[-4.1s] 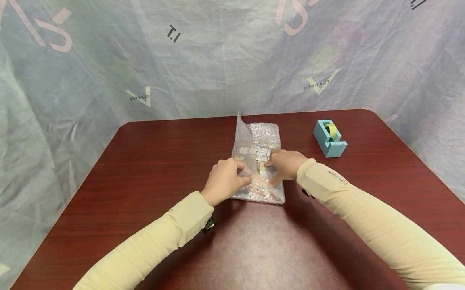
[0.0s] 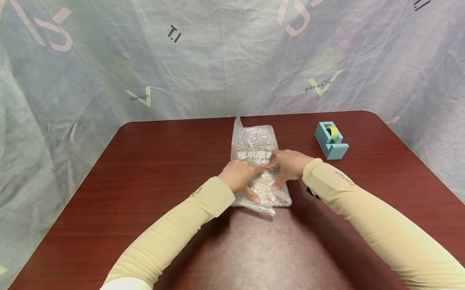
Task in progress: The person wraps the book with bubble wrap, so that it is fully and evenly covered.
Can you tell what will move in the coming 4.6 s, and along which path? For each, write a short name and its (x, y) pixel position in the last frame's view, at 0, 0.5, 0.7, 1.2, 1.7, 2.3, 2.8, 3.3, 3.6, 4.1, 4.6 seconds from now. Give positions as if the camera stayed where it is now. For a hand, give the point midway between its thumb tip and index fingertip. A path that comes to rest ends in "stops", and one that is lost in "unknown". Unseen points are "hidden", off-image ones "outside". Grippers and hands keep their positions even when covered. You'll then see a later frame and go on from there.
clear bubble wrap sheet: (257, 165) (257, 165) (257, 166) (258, 166) (257, 166) (258, 166) (258, 167) (258, 171) (257, 176) stops
right hand: (269, 178) (270, 179) (269, 180) (269, 180) (270, 152) (276, 132) (271, 139) (264, 145) (266, 158) (266, 163) (266, 164)

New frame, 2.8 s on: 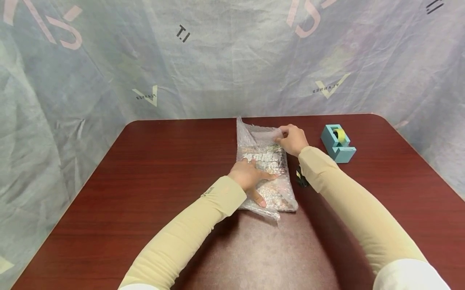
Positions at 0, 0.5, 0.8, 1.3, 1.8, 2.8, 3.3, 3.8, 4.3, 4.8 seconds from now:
clear bubble wrap sheet: (263, 168) (263, 173) (262, 178) stops
right hand: (277, 140) (270, 146) (271, 160) (272, 165) (271, 166) (271, 165) (275, 166) (285, 162) (331, 138) (354, 144)

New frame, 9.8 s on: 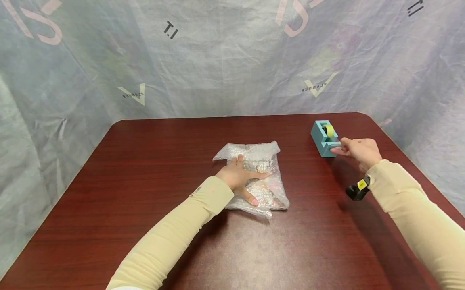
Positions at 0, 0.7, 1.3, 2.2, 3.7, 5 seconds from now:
strip of clear tape: hidden (340, 147) (341, 148) (327, 162) (263, 148) (258, 164)
right hand: (344, 148) (350, 152) (355, 158) (326, 162) (259, 143) (257, 164)

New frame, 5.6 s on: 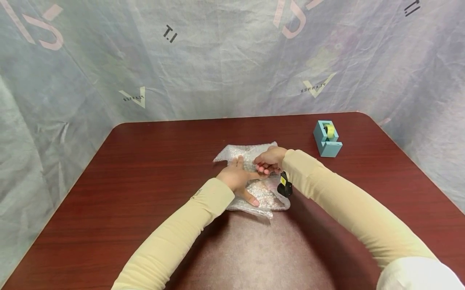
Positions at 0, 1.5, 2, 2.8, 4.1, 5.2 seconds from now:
right hand: (256, 166) (258, 166) (260, 166) (264, 171) (263, 167) (266, 176)

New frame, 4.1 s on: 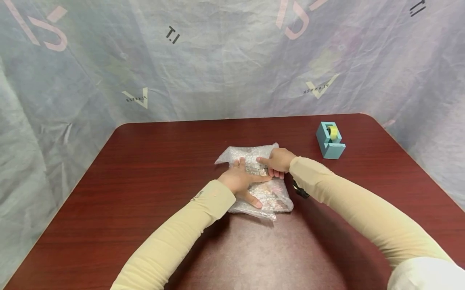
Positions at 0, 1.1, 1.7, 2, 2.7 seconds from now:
right hand: (265, 168) (268, 177) (265, 172) (268, 177) (270, 175)

